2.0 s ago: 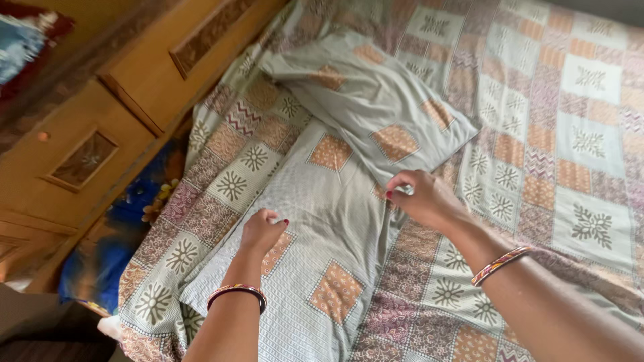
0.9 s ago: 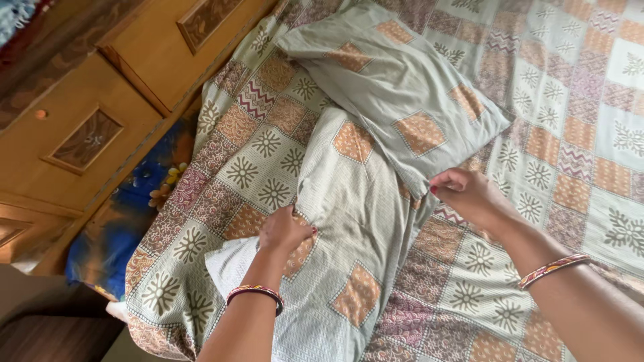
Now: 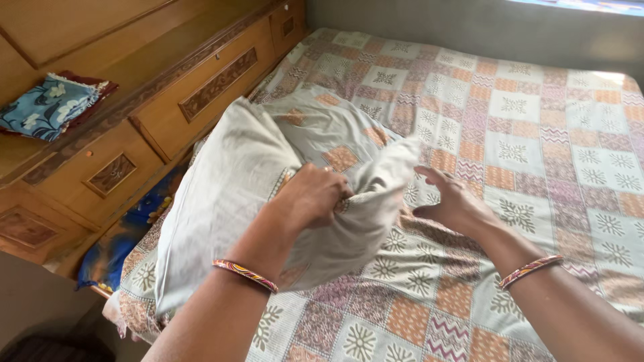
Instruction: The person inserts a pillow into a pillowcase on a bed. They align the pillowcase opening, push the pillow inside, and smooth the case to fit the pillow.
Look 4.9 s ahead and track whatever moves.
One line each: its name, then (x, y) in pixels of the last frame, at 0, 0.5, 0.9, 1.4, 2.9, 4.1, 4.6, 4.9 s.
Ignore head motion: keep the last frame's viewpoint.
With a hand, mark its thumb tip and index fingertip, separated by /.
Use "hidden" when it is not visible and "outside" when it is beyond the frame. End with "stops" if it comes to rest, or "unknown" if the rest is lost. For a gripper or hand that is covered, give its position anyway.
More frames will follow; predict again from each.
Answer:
pale grey pillowcase with orange squares: (282, 206) (383, 252) (405, 318) (405, 318) (404, 313) (370, 263) (439, 280) (462, 301)
left hand: (326, 199)/(334, 205) (398, 224)/(427, 215) (445, 242)/(465, 219) (445, 282)/(451, 261) (431, 288)/(431, 276) (407, 263)/(387, 248) (418, 263)/(416, 257) (405, 277)/(404, 271)
right hand: (414, 216)/(420, 169) (509, 252)/(513, 221) (574, 299)/(563, 290) (551, 305)/(551, 298) (494, 305)/(500, 305) (413, 310)/(431, 261) (560, 318)/(550, 296) (638, 335)/(635, 313)

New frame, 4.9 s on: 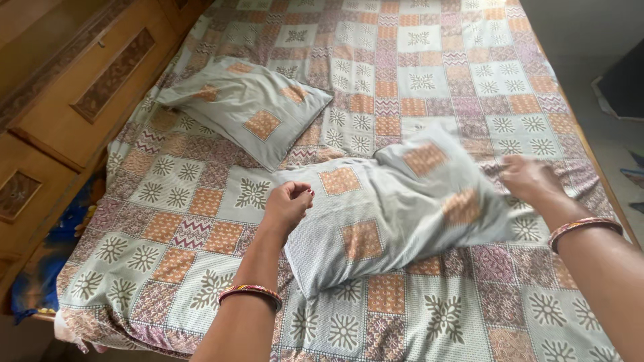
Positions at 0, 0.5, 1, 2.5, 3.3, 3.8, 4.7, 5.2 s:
pale grey pillowcase with orange squares: (387, 206) (382, 204) (382, 204) (395, 186) (413, 187) (406, 180) (395, 209) (374, 257)
red pillow with concentric circle pattern: hidden hidden hidden hidden hidden (393, 192) (485, 222) (481, 317)
left hand: (310, 195)/(311, 190) (283, 202)/(286, 197) (266, 199)/(270, 199) (320, 182)/(319, 198) (405, 163)/(405, 173) (398, 147)/(405, 157) (450, 202)/(447, 191) (474, 277)/(471, 268)
right hand: (505, 175)/(503, 159) (389, 187)/(390, 180) (339, 201)/(343, 199) (375, 179)/(373, 185) (432, 181)/(460, 152) (428, 184)/(426, 153) (525, 258)/(518, 258) (572, 331)/(557, 315)

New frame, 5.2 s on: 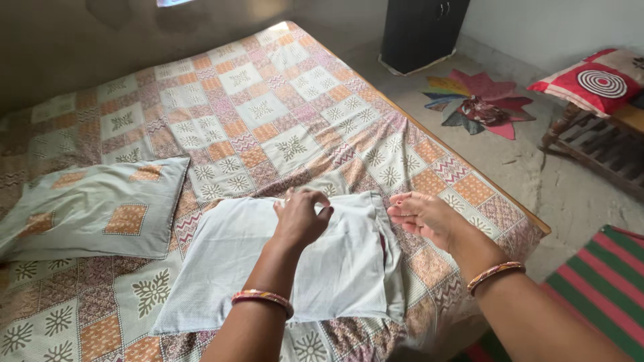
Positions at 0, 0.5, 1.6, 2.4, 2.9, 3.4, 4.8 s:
pale grey pillowcase with orange squares: (287, 261) (287, 261) (287, 261) (287, 259) (281, 261) (273, 261) (292, 262)
red pillow with concentric circle pattern: (382, 246) (382, 246) (382, 246) (382, 246) (368, 242) (365, 242) (384, 259)
left hand: (331, 212)/(328, 208) (360, 228)/(357, 226) (367, 259)/(355, 250) (386, 251)/(348, 240) (355, 246)/(341, 228) (339, 247)/(333, 232) (355, 273)/(356, 270)
right hand: (401, 203)/(393, 201) (430, 200)/(418, 201) (435, 208)/(427, 212) (384, 235)/(374, 221) (367, 231)/(361, 221) (366, 226)/(363, 218) (383, 234)/(381, 233)

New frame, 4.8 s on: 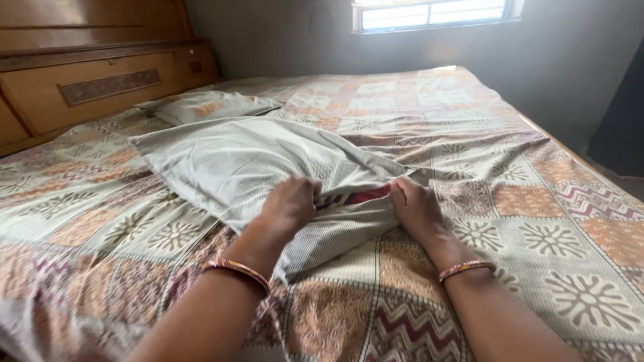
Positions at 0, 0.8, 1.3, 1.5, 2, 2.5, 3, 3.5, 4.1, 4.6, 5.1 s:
red pillow with concentric circle pattern: (357, 197) (364, 212) (390, 217) (335, 219) (399, 215) (399, 213) (378, 142) (380, 150) (377, 191) (375, 214) (367, 220)
left hand: (308, 198)/(316, 201) (335, 199)/(339, 195) (402, 236)/(392, 220) (425, 223)/(401, 197) (401, 235)/(392, 194) (395, 231)/(399, 198) (371, 146)/(376, 127) (386, 165)/(374, 145) (381, 226)/(353, 181) (355, 229)/(340, 253) (345, 265)/(331, 277)
right hand: (390, 183)/(392, 188) (414, 201)/(414, 186) (433, 204)/(440, 183) (435, 202)/(443, 178) (436, 213)/(435, 203) (441, 216)/(434, 200) (413, 177)/(417, 183) (391, 177)/(400, 143) (402, 185)/(408, 172) (371, 216)/(371, 203) (405, 181)/(395, 182)

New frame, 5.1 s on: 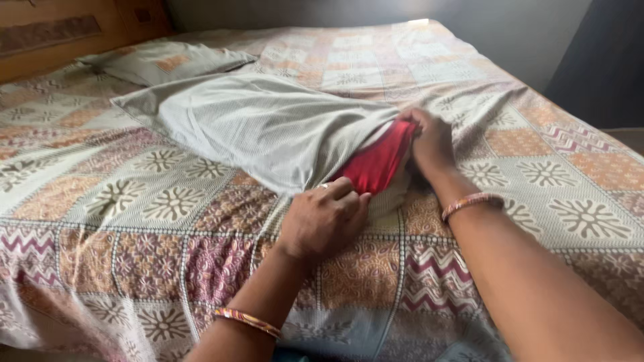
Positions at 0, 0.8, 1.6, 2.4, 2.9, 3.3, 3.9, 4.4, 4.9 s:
pale grey pillowcase with orange squares: (267, 131) (255, 128) (242, 125) (258, 122) (255, 121) (259, 120) (240, 122) (231, 121) (235, 108)
red pillow with concentric circle pattern: (376, 161) (363, 150) (329, 184) (355, 187) (355, 184) (364, 180) (362, 148) (354, 159) (340, 165)
left hand: (367, 200)/(350, 216) (360, 226)/(349, 227) (255, 173)/(251, 145) (370, 149)/(341, 126) (356, 133)/(332, 141) (360, 118)/(353, 108) (314, 88)/(312, 90) (314, 102)/(311, 96) (295, 144)/(273, 125)
right hand: (408, 123)/(397, 124) (391, 131)/(386, 125) (339, 198)/(354, 179) (395, 146)/(399, 137) (382, 132)/(401, 123) (386, 132)/(398, 119) (382, 106)/(396, 88) (390, 110)/(401, 98) (392, 127)/(407, 122)

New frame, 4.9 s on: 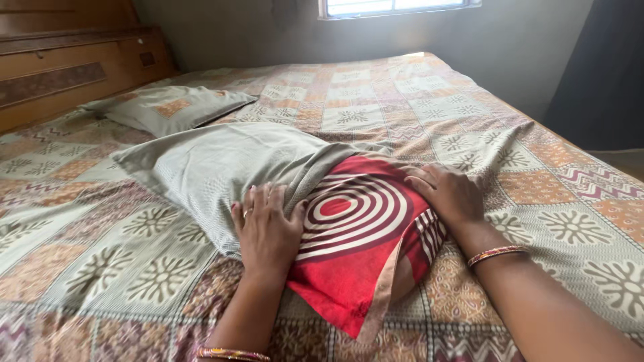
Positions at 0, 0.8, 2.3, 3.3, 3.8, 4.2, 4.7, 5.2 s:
pale grey pillowcase with orange squares: (236, 171) (222, 186) (250, 191) (242, 181) (252, 186) (246, 192) (246, 193) (236, 197)
red pillow with concentric circle pattern: (352, 221) (360, 237) (446, 198) (430, 206) (444, 212) (432, 218) (424, 214) (420, 216)
left hand: (303, 207)/(278, 186) (272, 241)/(254, 214) (310, 172)/(307, 167) (257, 159)/(252, 164) (319, 164)/(321, 156) (306, 168)/(304, 161) (302, 157)/(300, 152) (304, 154)/(301, 152)
right hand: (409, 180)/(424, 173) (331, 325)/(335, 233) (361, 184)/(373, 166) (352, 179)/(375, 171) (354, 189)/(379, 182) (367, 180)/(384, 169) (377, 161)/(390, 140) (353, 153)/(382, 146)

